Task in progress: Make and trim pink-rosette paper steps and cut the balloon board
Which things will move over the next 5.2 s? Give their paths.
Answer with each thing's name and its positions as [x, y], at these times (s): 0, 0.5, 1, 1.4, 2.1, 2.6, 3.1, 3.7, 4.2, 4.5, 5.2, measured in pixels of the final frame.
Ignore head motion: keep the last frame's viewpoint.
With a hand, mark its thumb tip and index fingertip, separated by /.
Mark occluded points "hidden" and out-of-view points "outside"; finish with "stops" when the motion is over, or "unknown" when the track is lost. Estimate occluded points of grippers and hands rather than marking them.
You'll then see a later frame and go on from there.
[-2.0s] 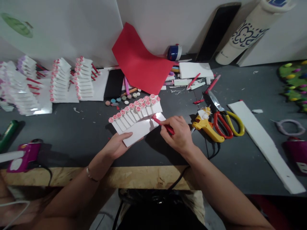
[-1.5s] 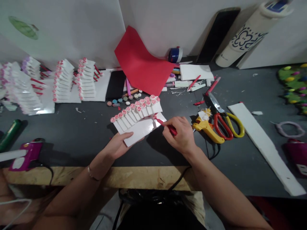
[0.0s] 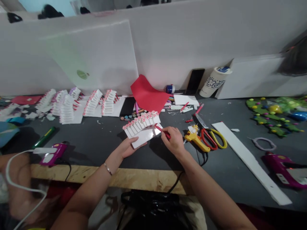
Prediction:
white paper steps with pink rosettes: [143, 128] [145, 129] [147, 120] [154, 118] [154, 117] [155, 118] [155, 118] [155, 118] [155, 118] [155, 118] [138, 113]
red marker pen: [163, 132] [164, 131] [170, 124] [180, 121] [175, 122] stops
left hand: [139, 138]/[141, 130] [139, 140]/[140, 129] [144, 131]/[144, 122] [153, 131]/[153, 122] [154, 130]/[152, 119] [154, 130]/[153, 120] [154, 130]/[153, 120] [154, 130]/[154, 121] [154, 129]/[153, 120] [154, 129]/[154, 120] [142, 121]/[146, 117]
right hand: [163, 133]/[161, 134] [164, 132]/[162, 133] [171, 125]/[169, 124] [179, 121]/[179, 121] [174, 123]/[173, 123] [174, 122]/[173, 122] [173, 122]/[172, 122] [173, 123]/[172, 124] [173, 123]/[173, 124] [173, 123]/[172, 122] [171, 125]/[168, 120]

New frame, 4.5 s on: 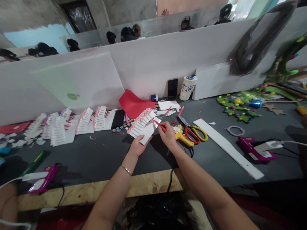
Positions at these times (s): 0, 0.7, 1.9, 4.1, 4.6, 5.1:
white paper steps with pink rosettes: [144, 126] [128, 124] [147, 122] hidden [145, 121] [146, 120]
red marker pen: [160, 126] [160, 126] [163, 125] [147, 146] [148, 143] [148, 136]
left hand: [145, 136]/[144, 128] [133, 130]/[136, 126] [154, 137]/[153, 136] unknown
right hand: [160, 127]/[159, 127] [158, 129]/[155, 125] [154, 130]/[160, 123] [146, 146]/[144, 145] [147, 145]/[144, 142] [150, 142]/[145, 136]

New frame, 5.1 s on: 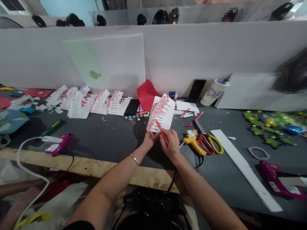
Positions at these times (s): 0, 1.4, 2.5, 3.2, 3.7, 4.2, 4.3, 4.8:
white paper steps with pink rosettes: [161, 114] [156, 111] [170, 111] [157, 117] [156, 118] [159, 118] [159, 118] [153, 118]
red marker pen: [162, 130] [165, 129] [185, 126] [177, 125] [184, 122] [180, 122] [180, 121] [171, 123]
left hand: [163, 132]/[160, 128] [160, 129]/[159, 131] [156, 131]/[158, 129] [147, 122]/[147, 123] [149, 124]/[147, 127] [151, 120]/[154, 121] [150, 120]/[155, 120] [139, 116]/[155, 118]
right hand: [161, 137]/[159, 130] [164, 136]/[161, 130] [178, 124]/[182, 121] [171, 128]/[174, 124] [179, 128]/[179, 124] [174, 125]/[176, 122] [175, 124]/[176, 122] [164, 130]/[165, 124]

